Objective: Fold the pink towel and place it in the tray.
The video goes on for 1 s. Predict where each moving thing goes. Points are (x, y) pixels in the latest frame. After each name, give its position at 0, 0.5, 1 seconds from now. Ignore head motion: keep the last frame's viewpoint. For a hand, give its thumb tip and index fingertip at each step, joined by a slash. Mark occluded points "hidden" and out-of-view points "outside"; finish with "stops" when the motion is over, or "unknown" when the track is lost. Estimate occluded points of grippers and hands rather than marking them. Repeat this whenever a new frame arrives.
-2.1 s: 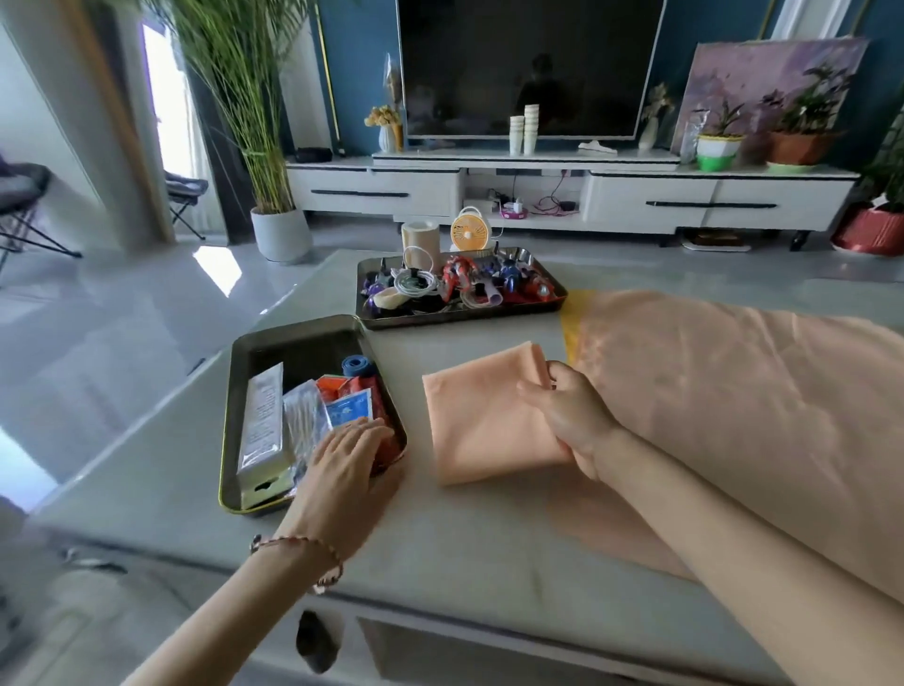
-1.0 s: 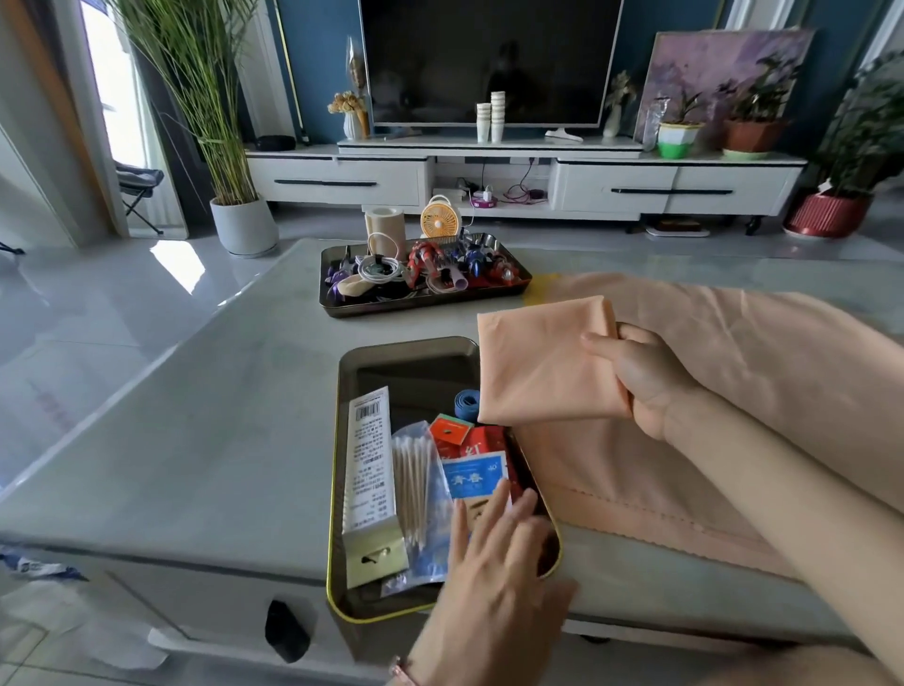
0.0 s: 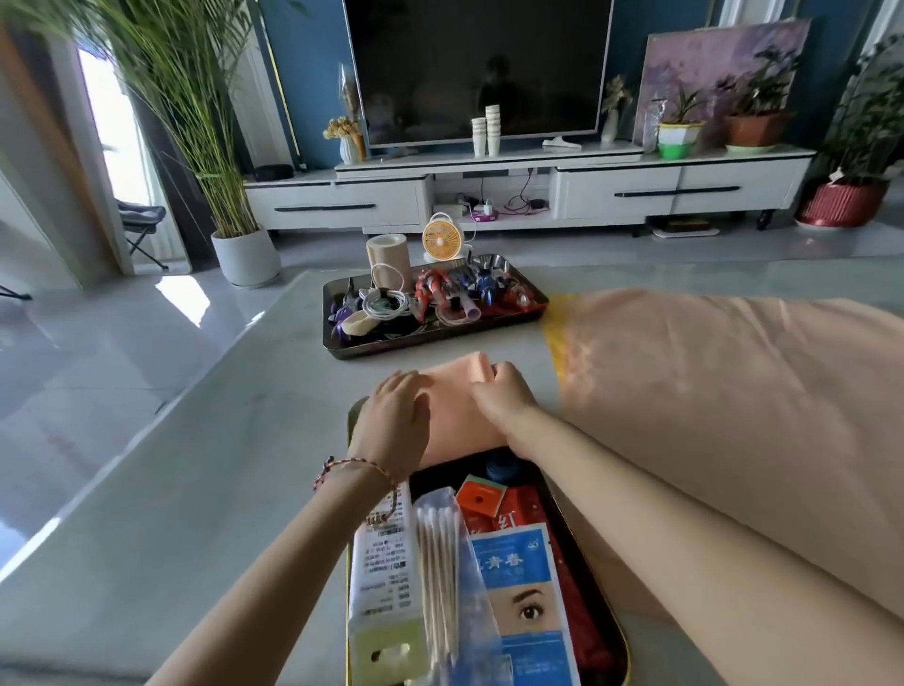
pink towel: (449, 410) (439, 428) (466, 423)
left hand: (416, 390)/(429, 371) (421, 426)/(421, 405) (459, 388)/(463, 359)
right hand: (473, 381)/(483, 378) (461, 400)/(454, 387) (674, 425)/(654, 419)

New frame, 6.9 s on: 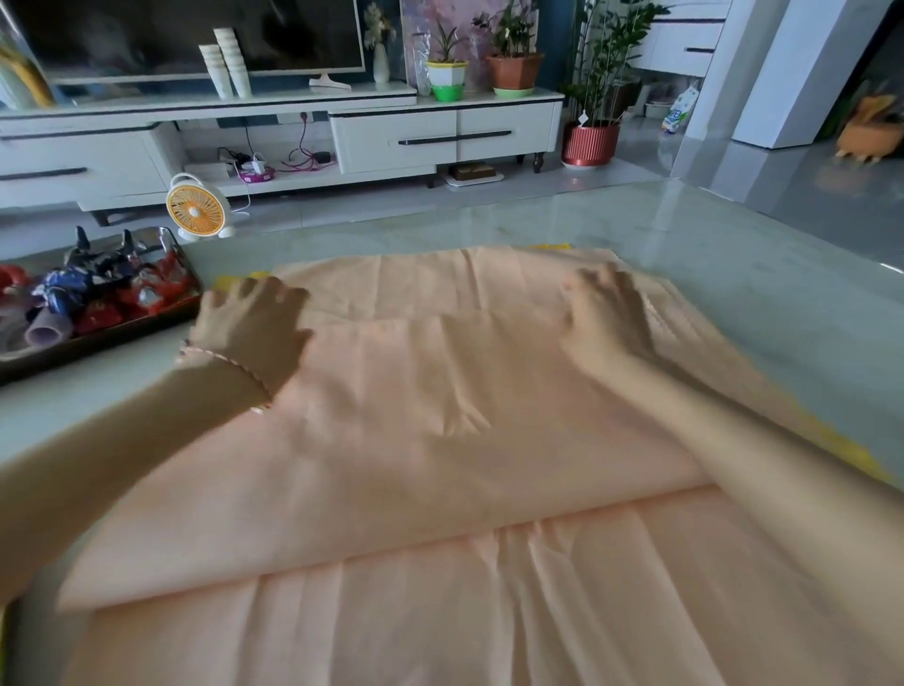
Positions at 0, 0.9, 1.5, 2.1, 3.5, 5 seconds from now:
pink towel: (424, 438) (474, 425) (496, 435) (489, 429) (606, 414) (575, 482)
left hand: (315, 321)/(300, 291) (200, 512)/(183, 447) (206, 505)/(235, 540) (173, 433)/(210, 419) (568, 508)/(554, 425) (433, 481)/(426, 514)
right hand: (575, 309)/(576, 287) (600, 419)/(603, 360) (282, 520)/(262, 490) (570, 459)/(582, 395) (739, 428)/(716, 384) (694, 449)/(684, 445)

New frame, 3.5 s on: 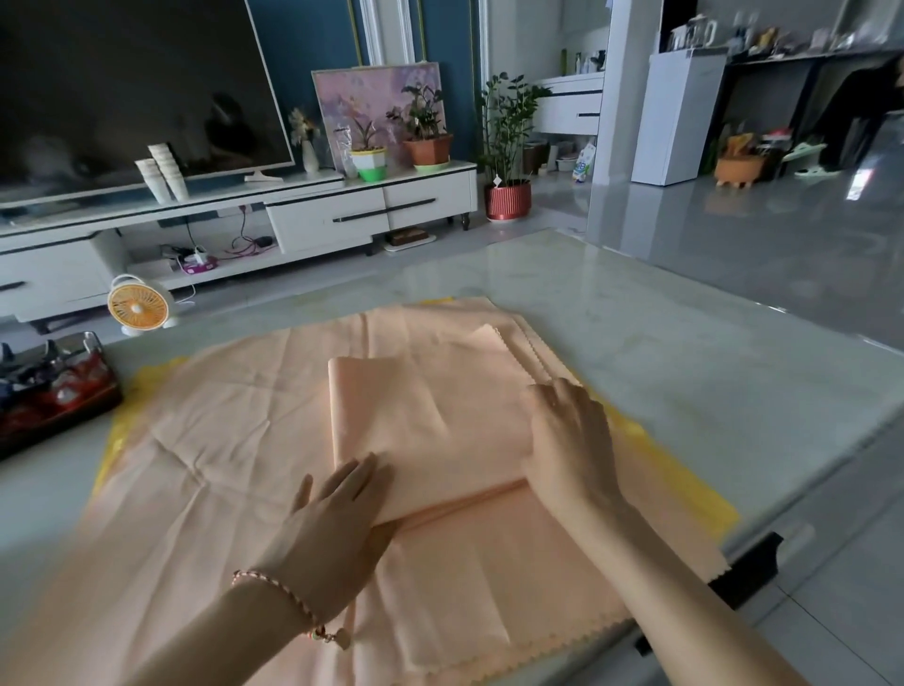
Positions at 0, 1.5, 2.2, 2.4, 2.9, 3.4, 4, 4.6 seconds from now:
pink towel: (438, 429) (409, 484) (415, 484) (406, 482) (358, 459) (361, 494) (367, 464) (296, 524)
left hand: (406, 505)/(402, 444) (299, 503)/(291, 529) (343, 474)/(336, 432) (328, 470)/(295, 426) (285, 435)/(282, 336) (306, 426)/(332, 425) (313, 430)/(312, 467) (243, 497)/(264, 465)
right hand: (538, 423)/(524, 392) (502, 443)/(494, 442) (403, 460)/(386, 419) (372, 463)/(384, 418) (379, 440)/(370, 386) (368, 406)/(355, 406) (390, 390)/(384, 379) (328, 453)/(326, 443)

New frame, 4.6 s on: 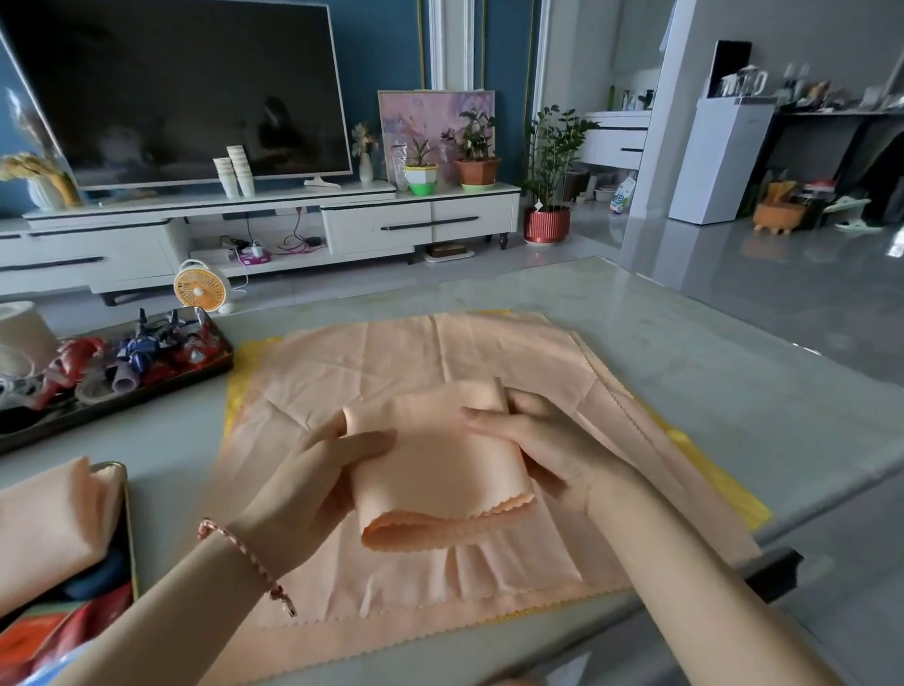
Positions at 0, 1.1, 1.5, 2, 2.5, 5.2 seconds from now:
pink towel: (435, 464) (11, 533) (21, 542) outside stops
pink towel: (395, 368) (395, 368) (395, 368) (395, 368) (455, 453) (435, 484)
left hand: (399, 439)/(408, 420) outside (24, 562)/outside (220, 525)/(234, 473) (326, 648)/(340, 601) unknown
right hand: (458, 416)/(450, 410) (48, 528)/(40, 487) (50, 540)/(64, 495) (396, 524)/(378, 513) (436, 577)/(439, 536) (512, 374)/(513, 366)

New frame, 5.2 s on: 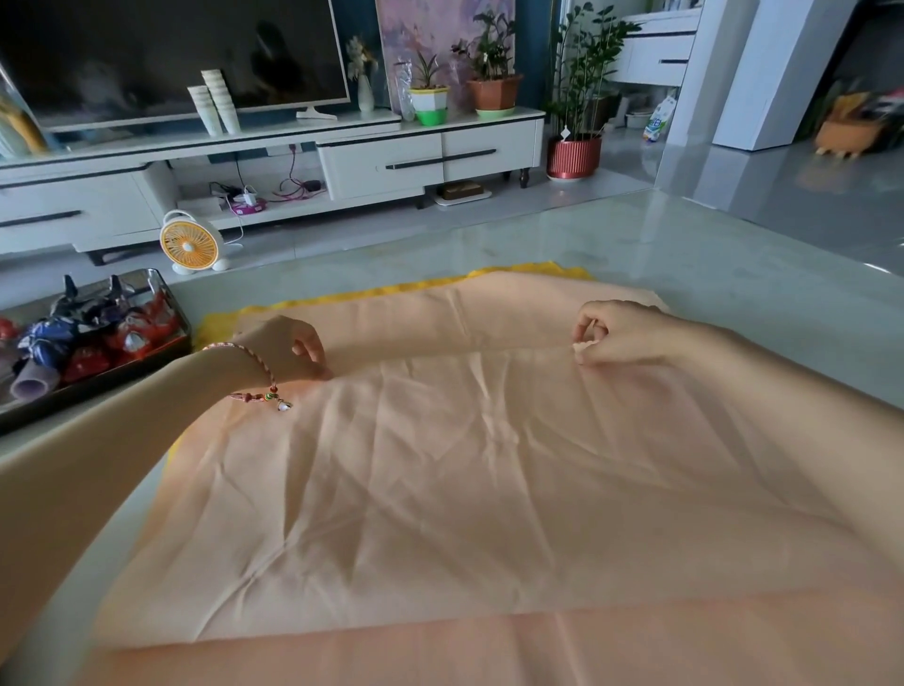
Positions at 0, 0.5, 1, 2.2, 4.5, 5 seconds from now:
pink towel: (466, 488) (465, 482) (462, 469) (527, 431) (528, 416) (513, 415)
right hand: (571, 354)/(574, 342) (568, 345)/(576, 347) (581, 328)/(575, 317) (334, 543)/(345, 462) (333, 526)/(372, 454) (628, 486)/(651, 423)

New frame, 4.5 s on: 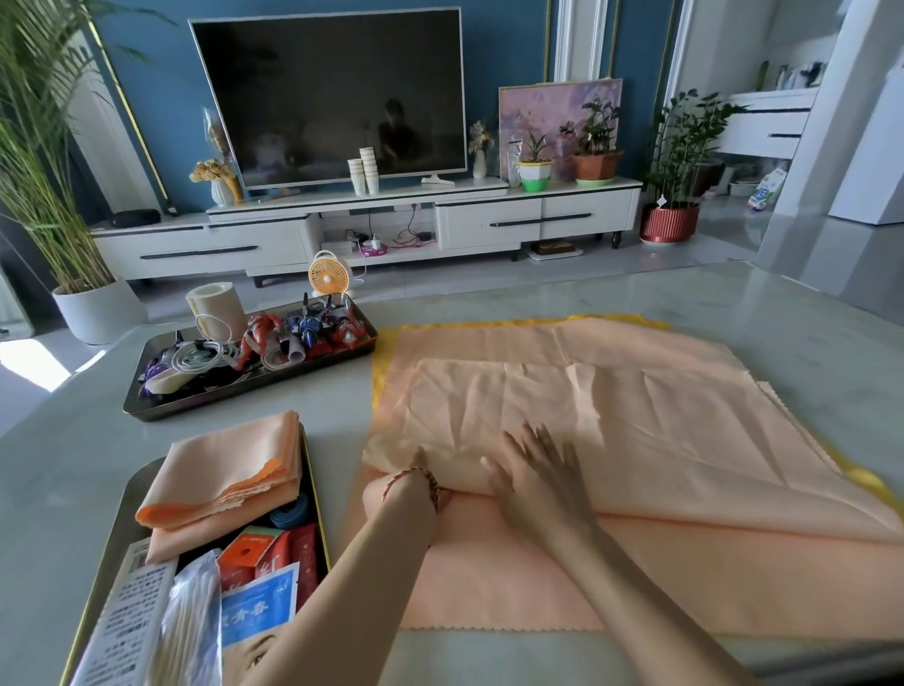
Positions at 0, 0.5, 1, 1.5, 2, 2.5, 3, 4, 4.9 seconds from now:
pink towel: (607, 438) (598, 442) (612, 443) (710, 423) (702, 455) (712, 454) (724, 457) (730, 516) (683, 475)
right hand: (486, 453)/(505, 422) (684, 468)/(708, 434) (685, 475)/(675, 434) (821, 414)/(765, 428) (851, 490)/(813, 487) (865, 451)/(874, 492) (850, 503)/(845, 497) (823, 579)/(863, 559) (815, 454)/(816, 431)

